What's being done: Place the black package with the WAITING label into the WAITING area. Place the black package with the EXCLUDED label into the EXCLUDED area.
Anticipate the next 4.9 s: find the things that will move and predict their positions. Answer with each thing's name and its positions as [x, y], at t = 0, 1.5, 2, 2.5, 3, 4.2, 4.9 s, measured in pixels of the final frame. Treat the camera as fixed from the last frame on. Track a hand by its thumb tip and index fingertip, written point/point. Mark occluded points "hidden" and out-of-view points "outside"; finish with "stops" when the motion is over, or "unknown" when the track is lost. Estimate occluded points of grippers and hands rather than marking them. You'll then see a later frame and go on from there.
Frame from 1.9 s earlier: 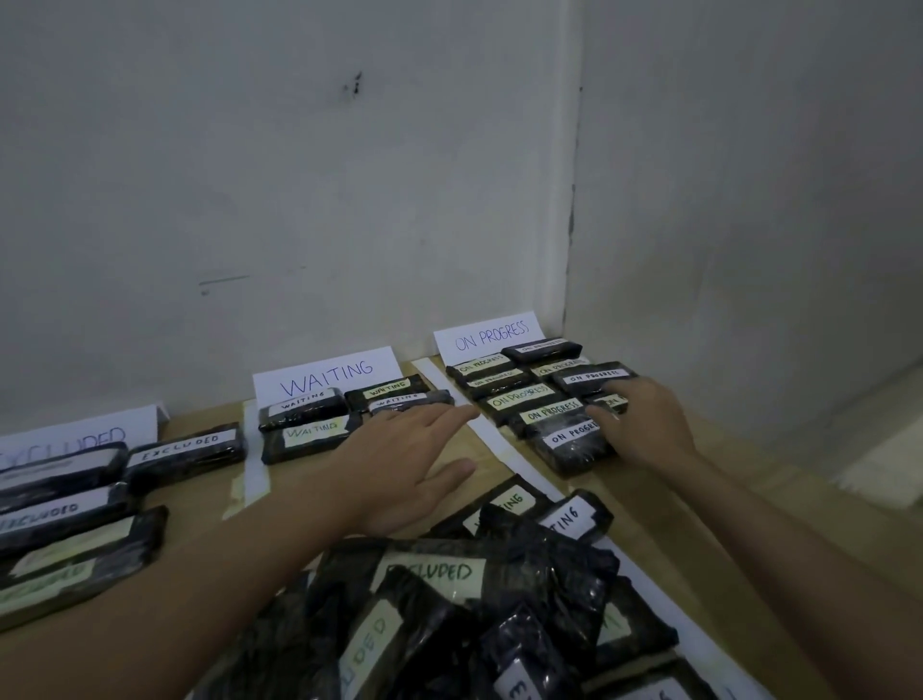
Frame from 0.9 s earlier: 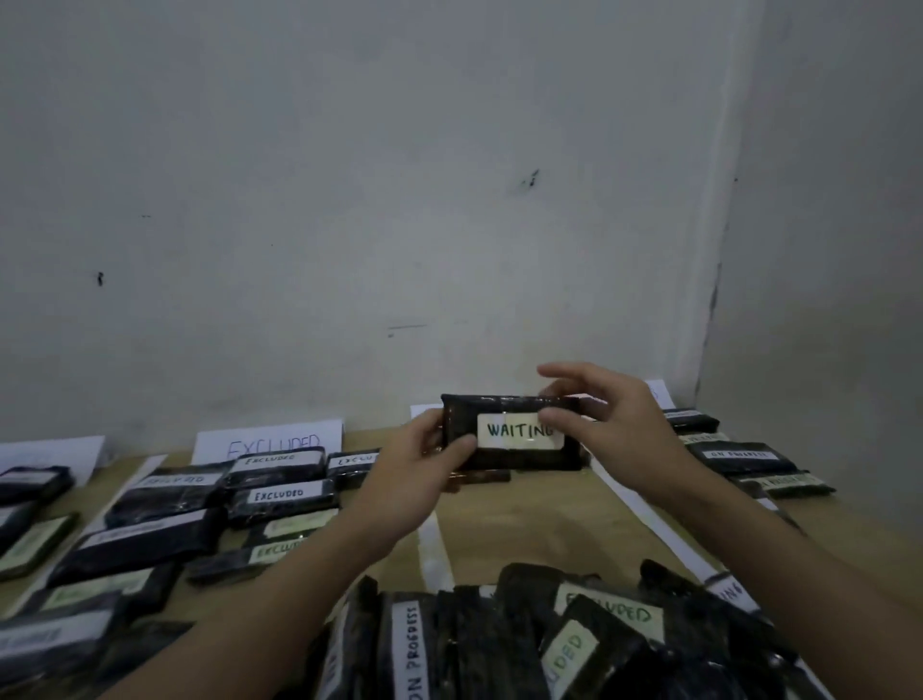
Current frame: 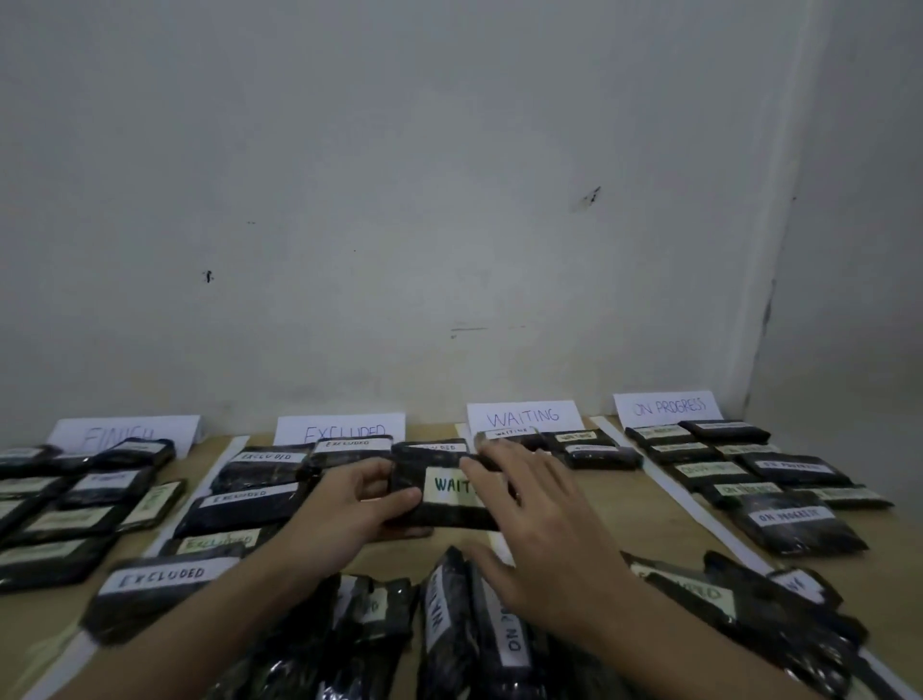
black package with yellow WAITING label: [450, 488] [606, 474] [603, 477] [615, 479] stops
large black package with yellow EXCLUDED label: [678, 592] [678, 592] [678, 592] [666, 588] [631, 497] [427, 454] [356, 543]
left hand: [417, 493]/[429, 480] [523, 485]/[526, 466] [559, 490]/[559, 477] [560, 510]/[564, 494] [557, 459]/[560, 446] [351, 447]/[355, 423] [244, 470]/[259, 461]
right hand: [459, 549]/[466, 463] [610, 489]/[588, 441] [615, 488]/[584, 457] [584, 542]/[564, 534] [577, 486]/[558, 432] [432, 499]/[414, 422] [345, 561]/[330, 523]

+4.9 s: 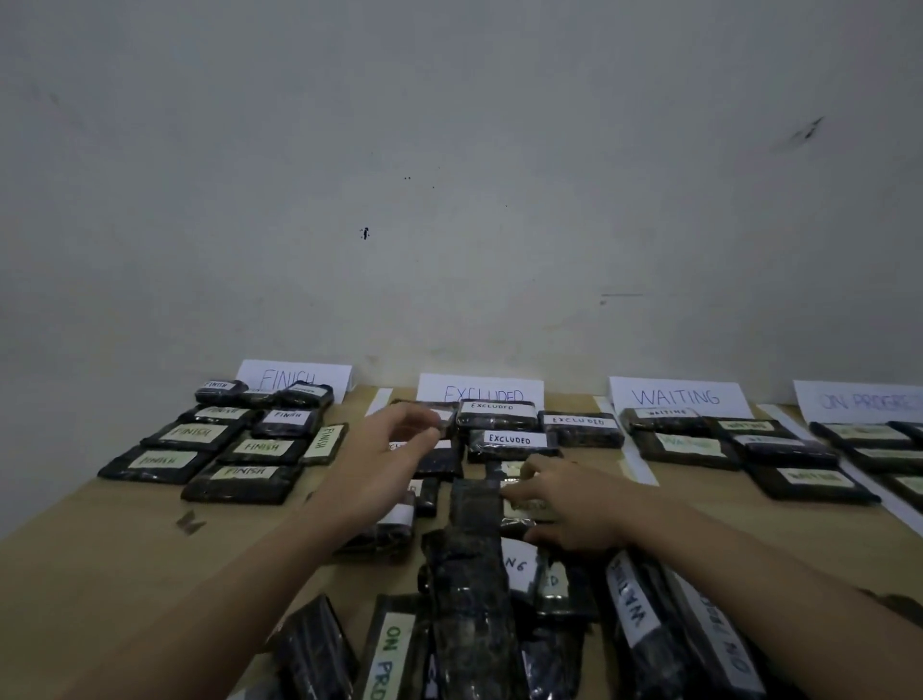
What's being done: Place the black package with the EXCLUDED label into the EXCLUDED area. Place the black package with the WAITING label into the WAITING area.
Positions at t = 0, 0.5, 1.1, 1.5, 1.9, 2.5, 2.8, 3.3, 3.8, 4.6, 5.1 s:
large black package with yellow EXCLUDED label: [516, 508] [507, 513] [473, 509] stops
black package with wide white WAITING label: [508, 566] [508, 566] [502, 545] [564, 435] [663, 487] [750, 430] [704, 468] hidden hidden hidden [711, 476]
black package with long white WAITING label: [639, 613] [639, 613] [639, 613] [639, 613] [639, 613] [639, 613] [639, 613] [639, 613] [649, 528] [715, 523] [838, 478]
left hand: [433, 425]/[447, 418] [446, 436]/[457, 428] [457, 468]/[467, 455] [508, 437]/[522, 423] [607, 479]/[614, 476] [683, 483]/[679, 450] [677, 480]/[679, 451] [610, 471]/[623, 455] [624, 493]/[625, 471] [687, 487]/[684, 482] [786, 513]/[761, 480]
right hand: [514, 526]/[493, 485] [508, 532]/[482, 480] [516, 586]/[480, 493] [603, 485]/[583, 383] [691, 533]/[682, 422] [748, 463]/[752, 374] [717, 489]/[693, 440] [645, 484]/[620, 463] [641, 480]/[650, 444] [689, 571]/[705, 475] [849, 501]/[818, 439]

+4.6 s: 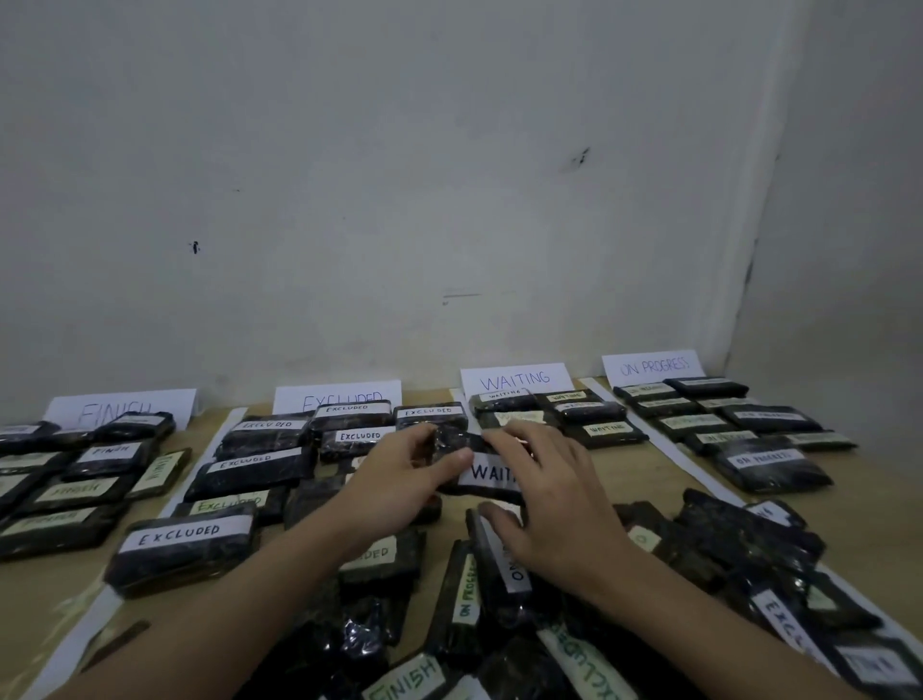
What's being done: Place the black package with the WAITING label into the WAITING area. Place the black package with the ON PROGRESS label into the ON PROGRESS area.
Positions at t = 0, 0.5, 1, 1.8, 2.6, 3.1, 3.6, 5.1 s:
black package with long white WAITING label: [490, 469] [606, 424] [621, 448] [641, 452] stops
black package with yellow ON PROGRESS label: [587, 575] [587, 575] [587, 575] [565, 432] [528, 453] [774, 446] [867, 468] outside
black package with yellow FINISH label: [750, 537] [750, 537] [750, 537] [750, 537] [750, 537] [750, 537] hidden [678, 427]
left hand: [472, 445]/[473, 442] [559, 455]/[550, 434] [556, 462]/[559, 443] [550, 432]/[567, 453] [530, 471]/[516, 404] [753, 485]/[724, 409] [875, 500]/[858, 460] [626, 465]/[632, 383]
right hand: [482, 513]/[487, 433] [614, 440]/[595, 397] [623, 461]/[600, 429] [601, 434]/[603, 396] [525, 501]/[532, 412] [797, 486]/[777, 418] [887, 479]/[857, 446] [712, 469]/[727, 449]

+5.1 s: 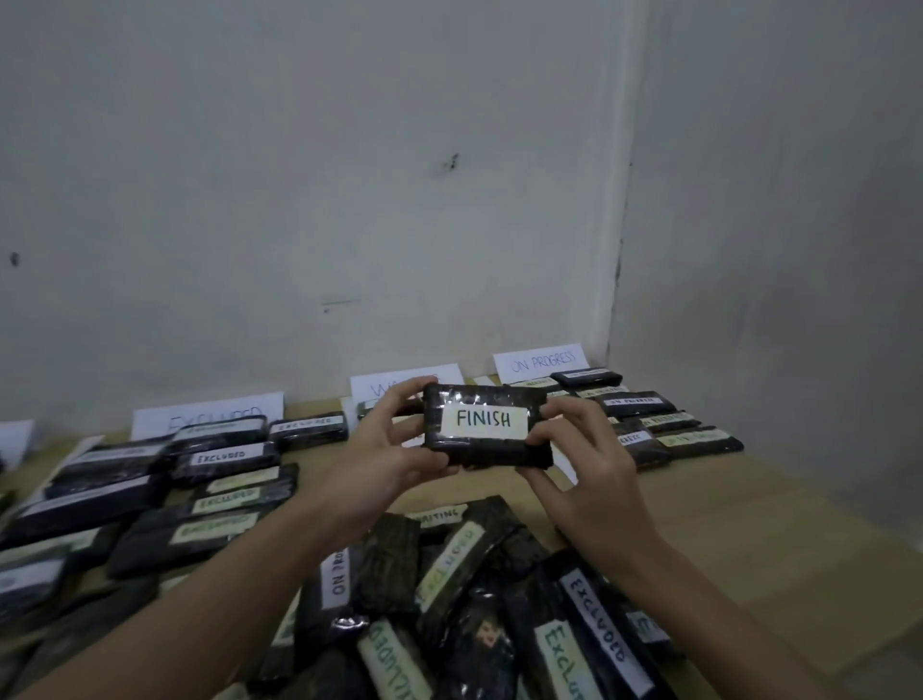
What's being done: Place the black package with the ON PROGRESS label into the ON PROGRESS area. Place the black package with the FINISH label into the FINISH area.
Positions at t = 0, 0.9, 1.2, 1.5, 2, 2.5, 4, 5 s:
black package with yellow FINISH label: [487, 424] [293, 480] [17, 532] outside outside outside outside hidden
black package with white ON PROGRESS label: hidden hidden outside outside outside outside [135, 506] [721, 465]
left hand: [441, 465]/[448, 385] [228, 513]/[237, 446] outside outside outside outside [56, 524]/[59, 523] [691, 500]/[678, 454]
right hand: [527, 461]/[533, 441] [293, 552]/[279, 452] outside outside outside outside [106, 538]/[119, 439] [718, 479]/[702, 429]

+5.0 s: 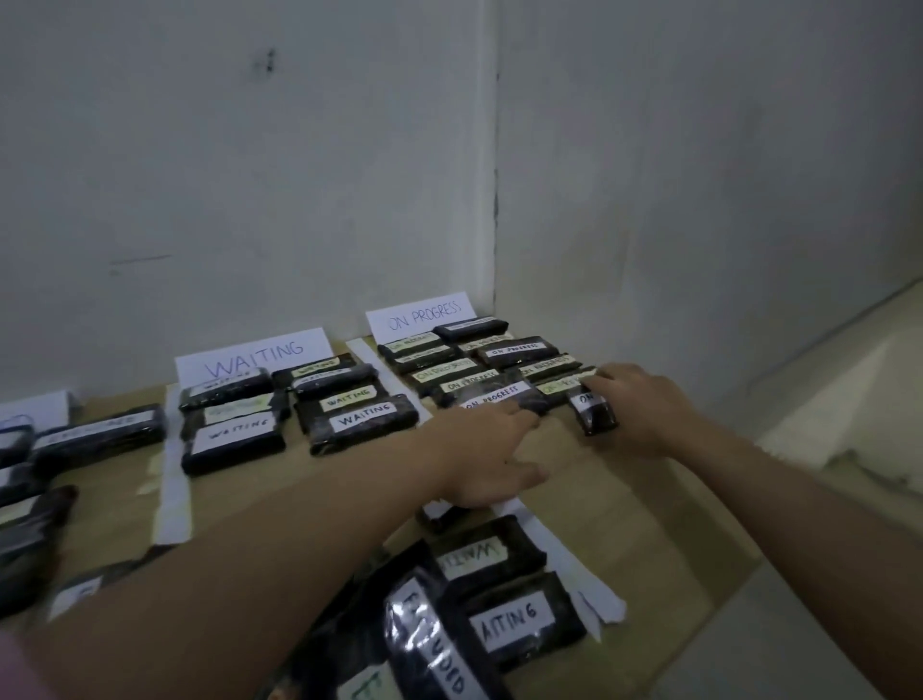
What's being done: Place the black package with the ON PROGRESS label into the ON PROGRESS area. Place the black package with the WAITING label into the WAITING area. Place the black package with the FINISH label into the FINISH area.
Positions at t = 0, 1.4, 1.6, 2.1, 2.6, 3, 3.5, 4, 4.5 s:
small black package with white WAITING label: [444, 511] [401, 425] [314, 425] [247, 463] [259, 458] stops
black package with pale green WAITING label: hidden [268, 530] [268, 530] [268, 530] [230, 504] [311, 437] [245, 457] stops
black package with white FINISH label: hidden [360, 526] [360, 526] [360, 526] [360, 526] [360, 526] [362, 531] [233, 376] [153, 372]
left hand: [557, 459]/[547, 406] [231, 455]/[257, 419] [152, 481]/[181, 450] [147, 502]/[183, 486] [174, 472]/[204, 458] [189, 460]/[220, 446] [268, 485]/[291, 458] [234, 374]/[279, 396] [160, 397]/[103, 330]
right hand: [595, 424]/[579, 372] [391, 437]/[377, 401] [307, 430]/[290, 395] [231, 461]/[213, 424] [257, 528]/[245, 481] [359, 449]/[342, 412] [313, 499]/[352, 497] [280, 349]/[268, 310] [280, 403]/[254, 336]

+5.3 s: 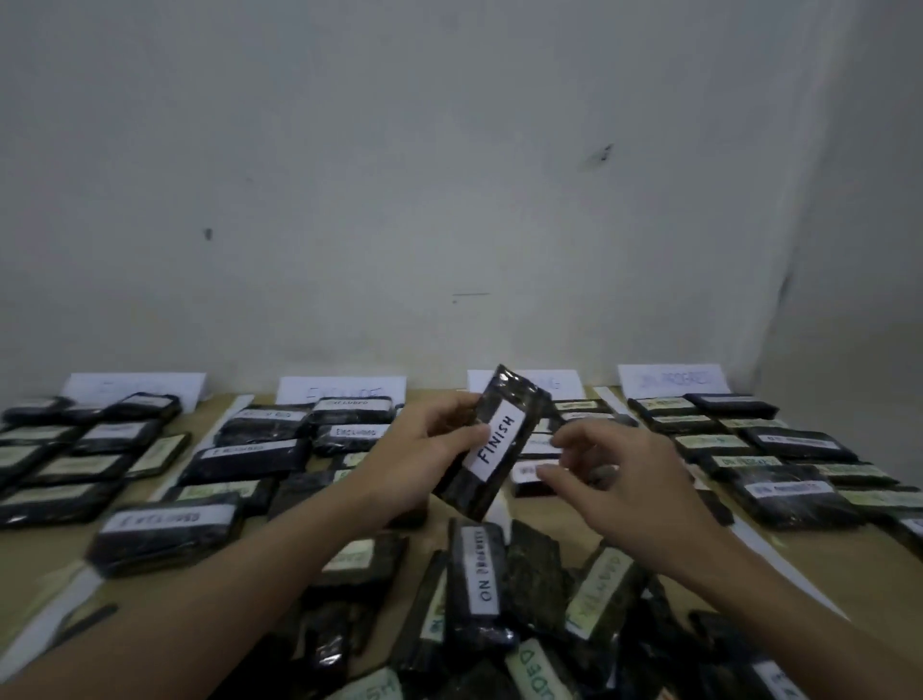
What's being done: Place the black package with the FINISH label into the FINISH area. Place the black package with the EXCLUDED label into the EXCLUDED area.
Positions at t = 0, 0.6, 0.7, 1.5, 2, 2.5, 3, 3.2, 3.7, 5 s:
black package with white FINISH label: [493, 442] [106, 574] [8, 608] outside outside outside outside outside outside hidden
slim black package with white EXCLUDED label: hidden [69, 699] [69, 699] hidden hidden outside outside [32, 513] [192, 460] [438, 455]
left hand: [486, 424]/[505, 404] [135, 539]/[166, 505] [44, 560]/[81, 530] outside outside outside outside/[16, 556] [2, 565]/[2, 477] [162, 507]/[149, 447] [334, 459]/[342, 435]
right hand: [533, 467]/[546, 448] [183, 608]/[154, 516] [98, 632]/[72, 550] outside outside outside/[43, 624] [54, 534]/[38, 461] [126, 531]/[122, 457] [261, 456]/[283, 404] [421, 459]/[449, 447]

